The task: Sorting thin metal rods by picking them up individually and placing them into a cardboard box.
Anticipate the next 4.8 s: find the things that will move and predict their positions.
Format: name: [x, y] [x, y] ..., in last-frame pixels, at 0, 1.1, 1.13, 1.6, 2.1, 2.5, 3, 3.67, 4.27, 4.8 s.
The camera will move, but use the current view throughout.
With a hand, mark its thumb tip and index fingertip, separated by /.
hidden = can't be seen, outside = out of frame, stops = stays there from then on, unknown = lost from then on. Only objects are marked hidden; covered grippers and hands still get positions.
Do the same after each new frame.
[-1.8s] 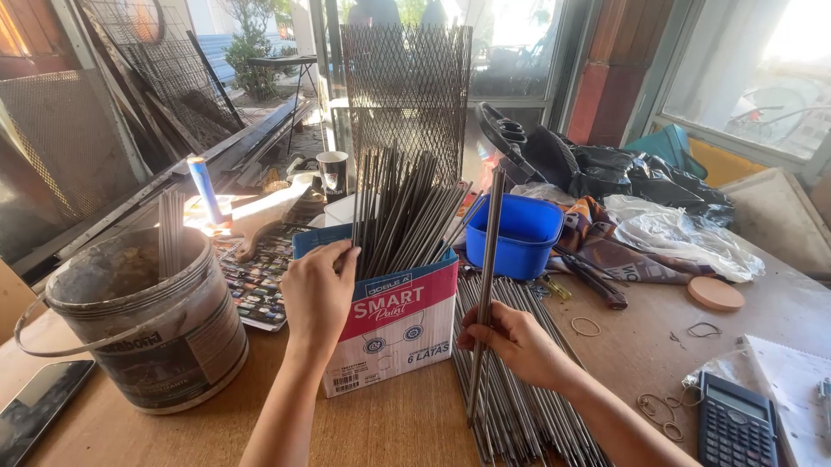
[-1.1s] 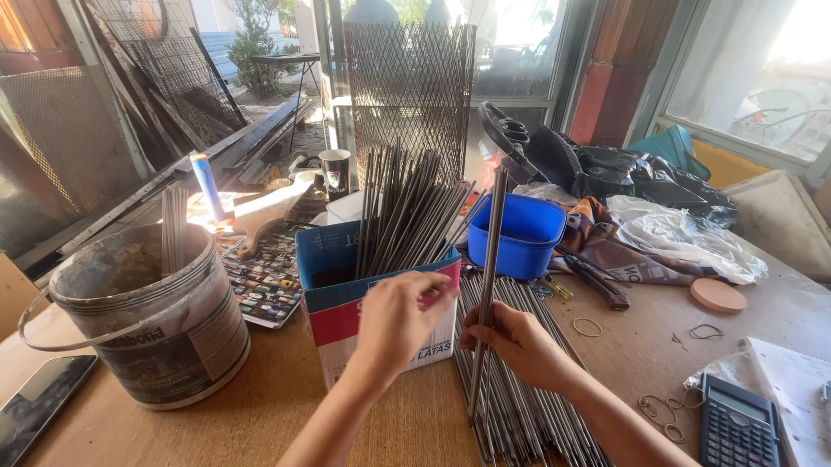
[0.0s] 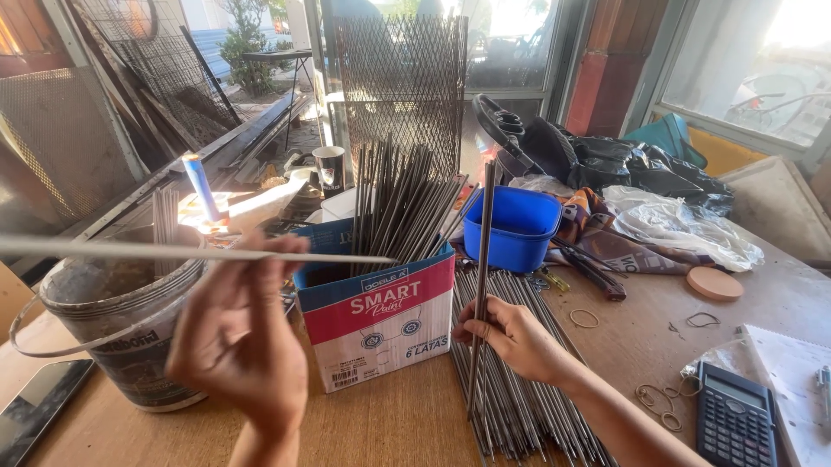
thin metal rod: hidden hidden hidden hidden [460, 273] [240, 266] [333, 218] hidden hidden hidden
left hand: [273, 256]/[264, 242] [395, 260]/[392, 245] [410, 269]/[409, 255] [480, 311]/[480, 298] [467, 300]/[467, 286] [286, 261]/[274, 255] [339, 233]/[337, 222] [414, 269]/[414, 254] [478, 306]/[482, 296] [329, 249]/[324, 235]

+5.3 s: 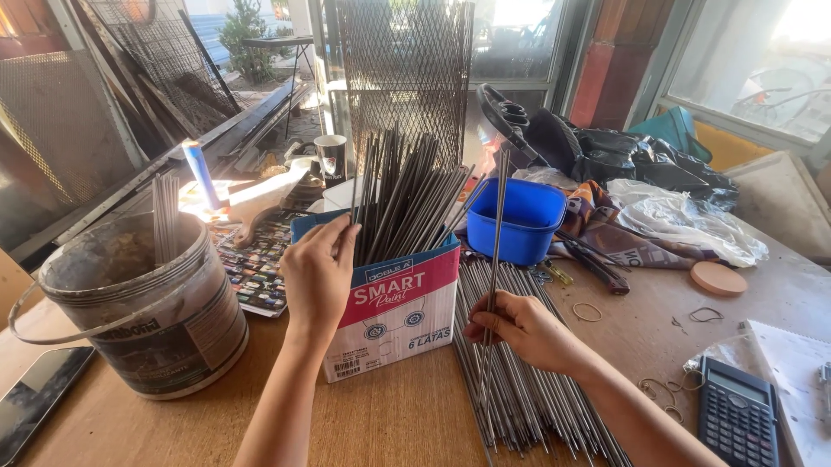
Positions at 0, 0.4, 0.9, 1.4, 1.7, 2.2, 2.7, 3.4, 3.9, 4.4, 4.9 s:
bunch of thin metal rods: [493, 276] [492, 277] [490, 278] [491, 278] [487, 277] [486, 278] [478, 279] [439, 269] [318, 236] hidden hidden
thin metal rod: hidden hidden hidden [447, 249] [221, 247] [359, 229] hidden hidden hidden hidden hidden
left hand: [354, 228]/[350, 221] [418, 266]/[412, 241] [481, 311]/[485, 297] [456, 274]/[458, 258] [310, 241]/[298, 228] [358, 242]/[355, 235] [448, 292]/[451, 283] [427, 264]/[431, 246] [311, 214]/[305, 200] [346, 241]/[340, 232] [360, 243]/[350, 231]
right hand: [474, 317]/[468, 319] [473, 317]/[468, 322] [476, 321]/[477, 329] [473, 319]/[466, 323] [472, 321]/[464, 325] [472, 321]/[463, 322] [465, 327]/[459, 334] [468, 334]/[458, 332] [462, 351]/[454, 346] [478, 327]/[476, 324] [503, 323]/[544, 338]

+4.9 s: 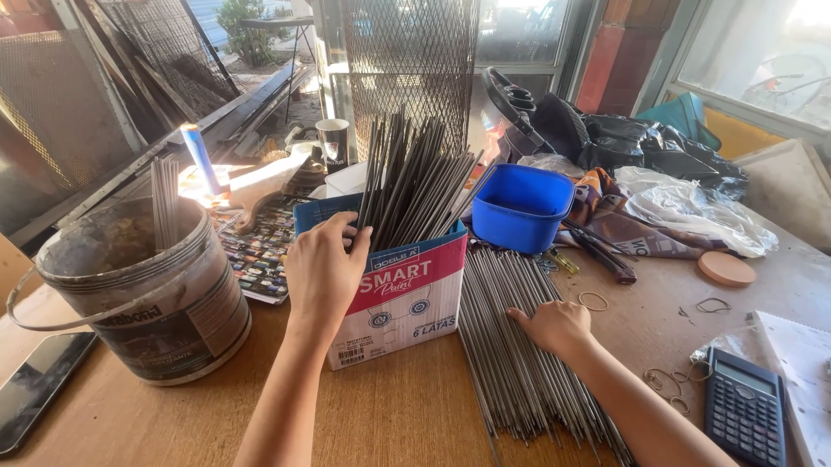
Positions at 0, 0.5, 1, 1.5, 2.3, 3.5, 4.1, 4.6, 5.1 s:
bunch of thin metal rods: hidden hidden hidden [570, 318] [555, 315] [551, 267] [500, 280] [449, 266] [446, 269]
left hand: [366, 230]/[355, 218] [373, 233]/[364, 221] [375, 234]/[365, 222] [375, 231]/[368, 220] [395, 235]/[389, 222] [482, 295]/[482, 270] [514, 292]/[512, 264] [460, 254]/[457, 238] [458, 253]/[457, 239]
right hand: [508, 312]/[549, 328] [516, 316]/[540, 316] [536, 311]/[556, 305] [547, 302]/[566, 297] [541, 307]/[544, 303] [537, 256]/[540, 255] [480, 308]/[474, 303] [529, 285]/[541, 286] [522, 316]/[549, 322]

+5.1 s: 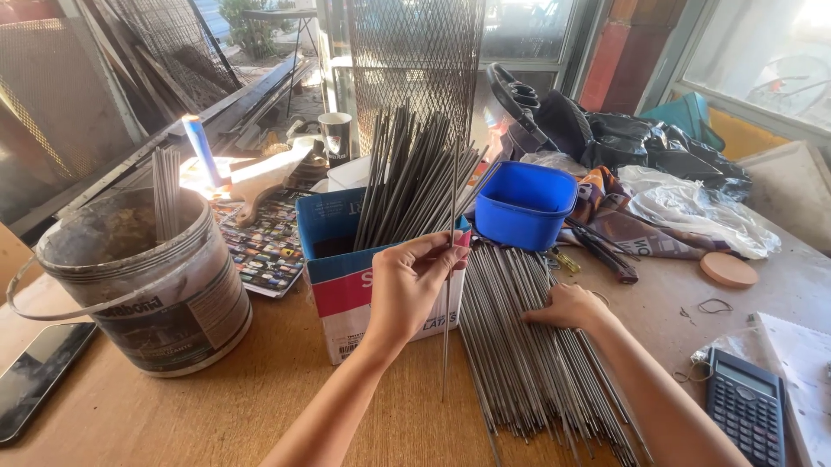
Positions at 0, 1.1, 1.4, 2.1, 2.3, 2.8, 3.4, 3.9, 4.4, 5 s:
bunch of thin metal rods: [451, 266] [451, 264] [452, 265] [466, 269] [476, 269] [470, 268] [463, 267] stops
thin metal rod: hidden hidden [566, 269] [499, 269] [488, 268] hidden hidden hidden hidden hidden
thin metal rod: hidden hidden hidden hidden hidden hidden [520, 347] [559, 189] [471, 198] hidden
left hand: [463, 250]/[462, 235] [459, 252]/[462, 235] [464, 253]/[465, 238] [479, 270]/[481, 251] [485, 278]/[489, 253] [477, 272]/[476, 247] [471, 259]/[472, 245] stops
right hand: [523, 314]/[551, 320] [538, 314]/[544, 318] [568, 279]/[572, 286] [493, 309]/[486, 297] [486, 305]/[475, 295] [466, 361]/[484, 365] [489, 342]/[506, 345] [528, 281]/[524, 274] [477, 328]/[470, 328] [469, 332]/[458, 331]

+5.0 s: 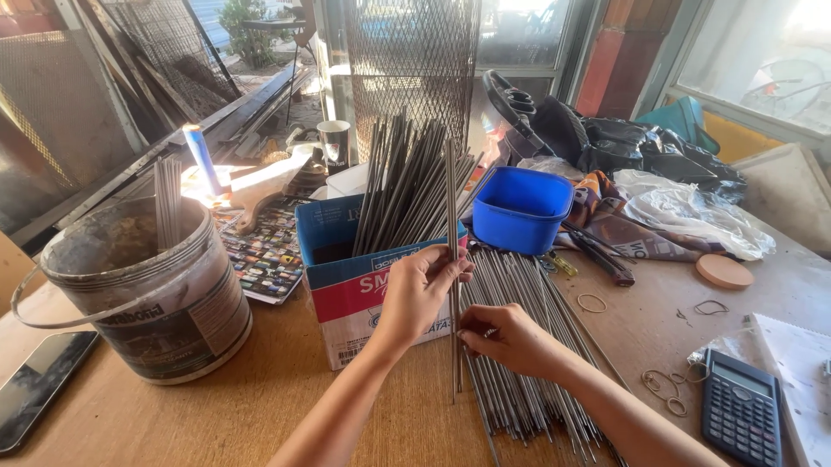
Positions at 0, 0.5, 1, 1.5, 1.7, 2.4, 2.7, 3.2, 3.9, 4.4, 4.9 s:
thin metal rod: hidden hidden hidden hidden hidden [524, 253] [488, 265] hidden hidden hidden hidden
left hand: [463, 261]/[469, 253] [474, 269]/[475, 265] [469, 273]/[476, 268] [469, 274]/[476, 265] [468, 269]/[474, 264] [473, 269]/[477, 262] [479, 276]/[483, 265] [475, 276]/[479, 271] [477, 271]/[478, 264] stops
right hand: [467, 336]/[456, 335] [502, 338]/[533, 338] [498, 344]/[525, 337] [514, 334]/[538, 315] [519, 330]/[542, 335] [525, 277]/[528, 286] [486, 296]/[485, 305] [476, 305]/[483, 315] [502, 325]/[541, 330] [511, 322]/[535, 334] [544, 245]/[547, 255]

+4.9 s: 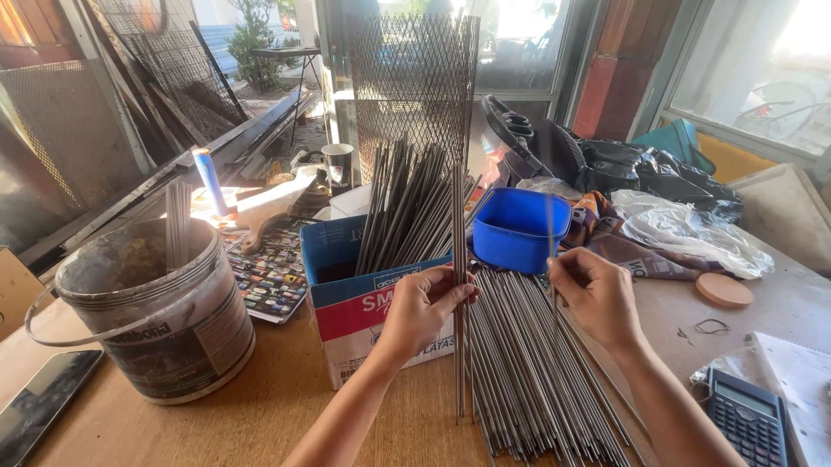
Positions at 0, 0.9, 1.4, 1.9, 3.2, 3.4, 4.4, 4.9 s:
thin metal rod: hidden hidden hidden hidden [582, 265] [542, 252] hidden hidden
right hand: [540, 264]/[544, 274] [496, 310]/[490, 315] [541, 307]/[565, 311] [530, 327]/[563, 336] [579, 275]/[577, 268] [532, 276]/[529, 272] [501, 337]/[546, 350] [514, 344]/[535, 351]

